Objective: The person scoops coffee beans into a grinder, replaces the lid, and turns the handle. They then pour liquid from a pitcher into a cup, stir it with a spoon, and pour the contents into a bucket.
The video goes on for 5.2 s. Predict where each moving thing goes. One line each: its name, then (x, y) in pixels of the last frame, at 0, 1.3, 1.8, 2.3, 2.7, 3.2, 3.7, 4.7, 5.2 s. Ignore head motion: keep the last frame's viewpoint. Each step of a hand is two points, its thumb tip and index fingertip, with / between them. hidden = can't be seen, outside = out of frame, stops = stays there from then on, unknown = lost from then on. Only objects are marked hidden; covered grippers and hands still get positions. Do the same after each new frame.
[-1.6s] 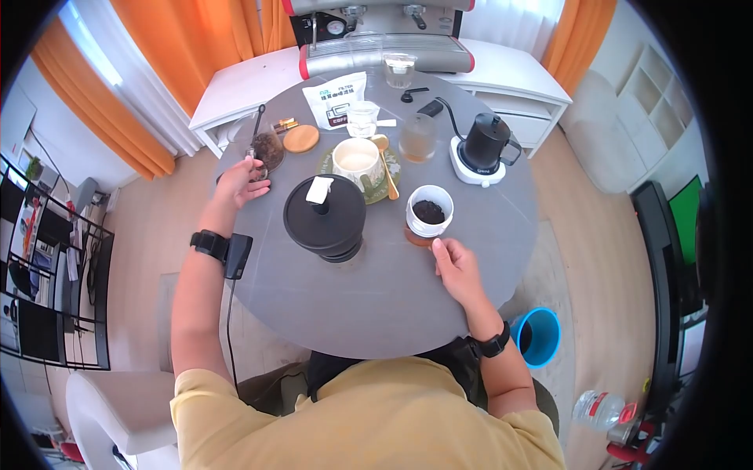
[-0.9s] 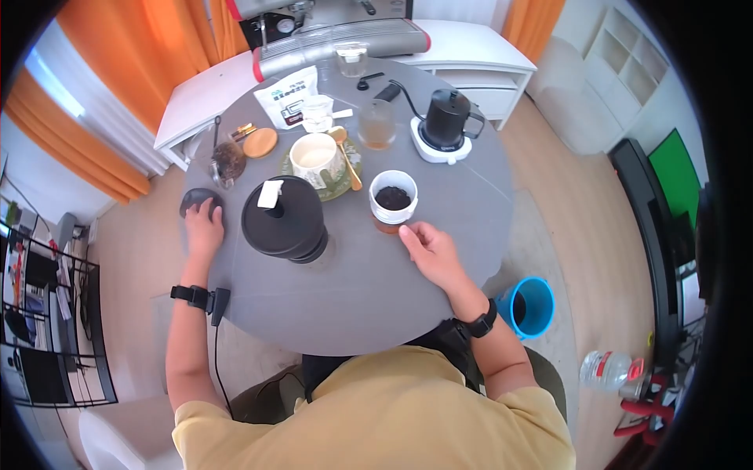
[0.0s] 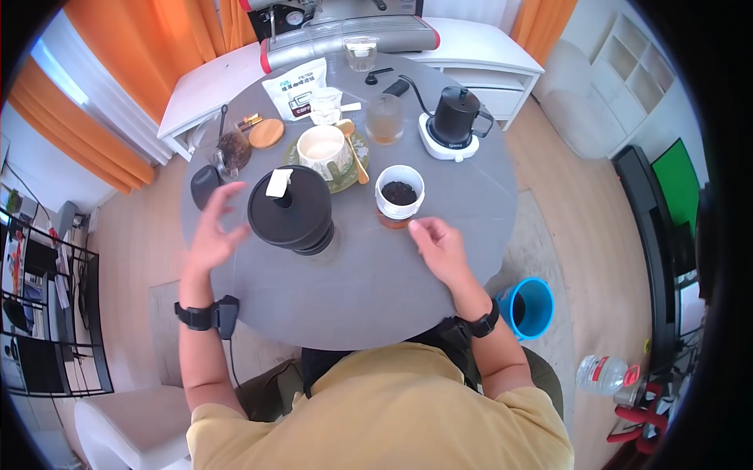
black coffee grinder top: (291, 209) (247, 271) (240, 264) (236, 272) (236, 275) (251, 282) (241, 228) (263, 187) (260, 188)
clear glass grinder jar: (321, 251) (344, 269) (343, 274) (339, 281) (342, 279) (355, 284) (366, 271) (431, 161) (409, 159)
left hand: (249, 223)/(245, 189) (298, 281)/(278, 230) (286, 292)/(279, 224) (285, 314)/(275, 239) (288, 313)/(275, 240) (315, 321)/(299, 249) (295, 260)/(284, 201) (309, 207)/(302, 179) (309, 210)/(299, 177)
right hand: (413, 226)/(414, 230) (353, 286)/(332, 228) (359, 304)/(347, 225) (368, 283)/(330, 238) (379, 272)/(332, 236) (376, 266)/(325, 253) (408, 268)/(368, 241) (417, 144)/(435, 141) (392, 172)/(413, 118)

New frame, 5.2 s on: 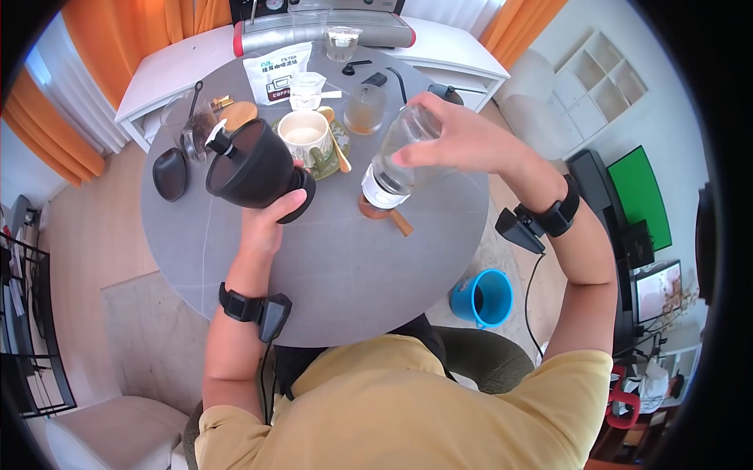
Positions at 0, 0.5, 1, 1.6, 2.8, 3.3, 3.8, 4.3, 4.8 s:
black coffee grinder top: (254, 167) (253, 167) (256, 167) (239, 169) (280, 194) (284, 197) (297, 204) (296, 226) (278, 215)
clear glass grinder jar: (406, 148) (401, 146) (428, 146) (334, 229) (331, 265) (338, 267) (346, 269) (340, 274) (337, 264)
left hand: (302, 194)/(290, 159) (304, 195)/(291, 161) (306, 196)/(291, 160) (283, 197)/(285, 161) (340, 266)/(294, 187) (341, 274)/(305, 202) (356, 283)/(318, 202) (358, 290)/(333, 197) (346, 280)/(307, 219)
right hand: (402, 158)/(414, 108) (400, 169)/(405, 112) (429, 152)/(433, 108) (378, 205)/(327, 216) (370, 224)/(298, 252) (370, 225)/(302, 253) (382, 235)/(302, 245) (366, 232)/(299, 250) (361, 223)/(300, 239)

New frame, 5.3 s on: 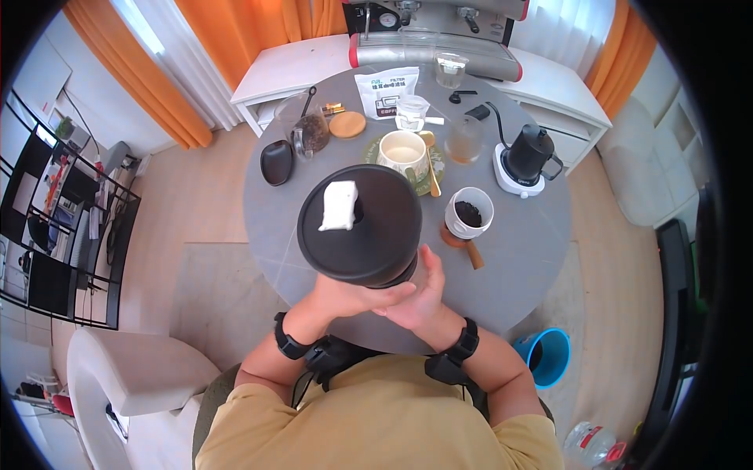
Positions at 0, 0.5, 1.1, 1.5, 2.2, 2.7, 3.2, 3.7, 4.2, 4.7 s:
black coffee grinder top: (360, 226) (269, 158) (283, 147) stops
black gooseneck kettle: (528, 154) (528, 154) (528, 154) (528, 154) (530, 153) (529, 153) (558, 198) (567, 224) (566, 219) (574, 220)
left hand: (404, 291)/(396, 228) (314, 185)/(290, 167) (324, 172)/(290, 149) (401, 211)/(393, 194) (477, 256)/(480, 267) (471, 263)/(471, 274) stops
right hand: (427, 245)/(379, 240) (386, 245)/(366, 259) (374, 254)/(364, 270) (440, 248)/(432, 263) (560, 151)/(554, 162) (556, 149)/(558, 161) (589, 185)/(592, 196) (595, 212)/(607, 227) (596, 206)/(607, 222) (609, 209)/(615, 222)

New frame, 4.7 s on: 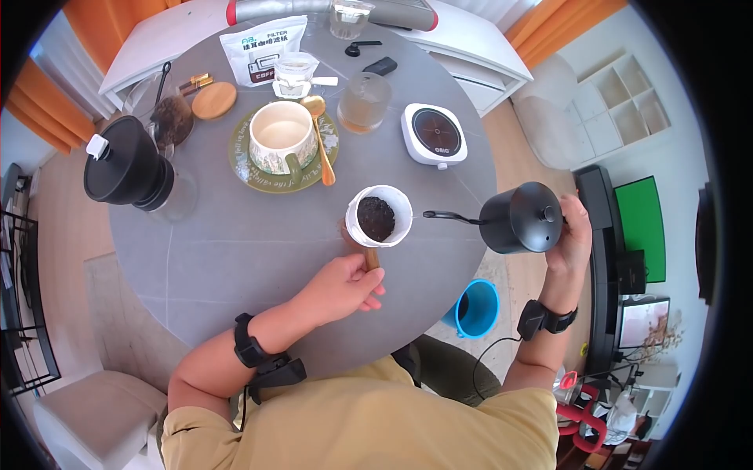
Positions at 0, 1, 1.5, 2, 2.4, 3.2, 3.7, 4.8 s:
black gooseneck kettle: (520, 219) (524, 208) (529, 219) (538, 213) (549, 185) (456, 120) stops
right hand: (559, 198)/(566, 215) (569, 188)/(573, 204) (573, 195)/(577, 213) (584, 193)/(582, 198) (591, 182)/(581, 172) (491, 120)/(492, 131) (482, 188)/(472, 196) (378, 263)/(378, 260)

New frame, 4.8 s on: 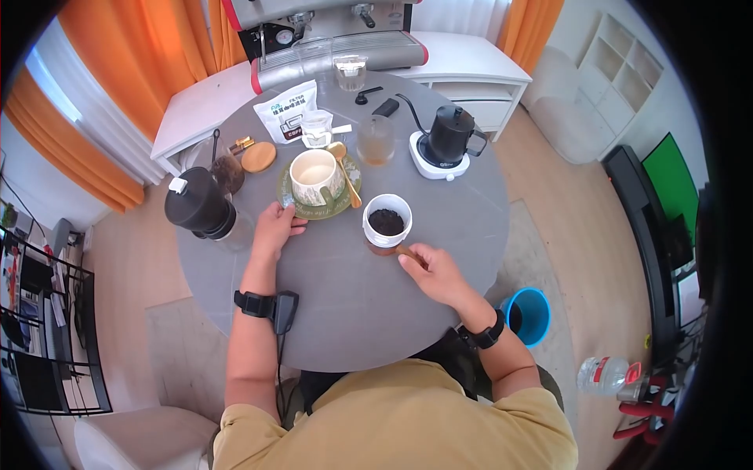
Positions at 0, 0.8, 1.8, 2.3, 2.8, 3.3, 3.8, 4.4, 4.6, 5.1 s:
white coffee dripper: (386, 220) (386, 219) (385, 219) (387, 220) (389, 221) (391, 221) (394, 221) (406, 212) (403, 213) (393, 221)
green patterned saucer: (320, 193) (319, 195) (312, 269) (325, 280) stops
cream patterned cup: (315, 176) (313, 180) (305, 261) (320, 275) stops
gold spoon: (346, 174) (344, 177) (342, 257) (355, 270) stops
left hand: (291, 205)/(297, 209) (291, 209)/(299, 211) (280, 292)/(287, 294) (291, 307)/(300, 303) (256, 213)/(265, 230) (287, 209)/(298, 214) stops
right hand: (402, 260)/(405, 262) (401, 253)/(404, 260) (402, 253)/(403, 258) (403, 253)/(405, 258) (407, 252)/(408, 258) (423, 232)/(425, 236) (384, 251)/(392, 199) (392, 235)/(403, 189) (392, 235)/(402, 190) (385, 249)/(392, 197)

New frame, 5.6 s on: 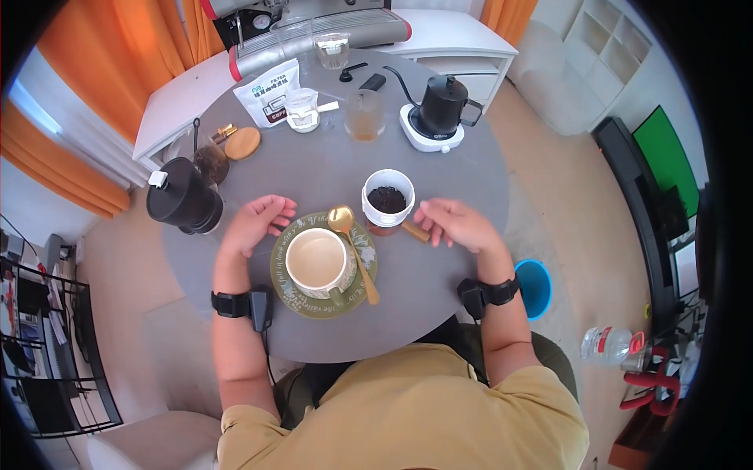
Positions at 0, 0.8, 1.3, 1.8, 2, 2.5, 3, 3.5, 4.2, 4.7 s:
white coffee dripper: (387, 197) (384, 174) (349, 152) (344, 164) (345, 162) (334, 150) (334, 158) (331, 168) (312, 210) (313, 211)
glass pitcher with wooden handle: (382, 227) (384, 206) (352, 183) (355, 193) (355, 193) (350, 191) (351, 192) (361, 193) (382, 209) (381, 209)
green patterned saucer: (325, 267) (330, 266) (356, 265) stops
cream patterned cup: (319, 261) (326, 260) (354, 260) stops
gold spoon: (355, 253) (363, 254) (390, 253) (392, 259) stops
left hand: (279, 198)/(290, 203) (292, 231)/(296, 237) (316, 230)/(320, 237) (344, 186)/(325, 145) (358, 184)/(340, 137) (356, 170)/(330, 126) (350, 177)/(327, 131) (344, 193)/(317, 138) (313, 247)/(296, 173) (315, 247)/(300, 175)
right hand: (426, 199)/(418, 217) (408, 205)/(409, 221) (377, 178)/(379, 193) (377, 184)/(378, 200) (378, 184)/(380, 200) (378, 185)/(378, 203) (376, 186)/(377, 203) (384, 181)/(384, 201) (418, 225)/(420, 241) (416, 228)/(423, 236)

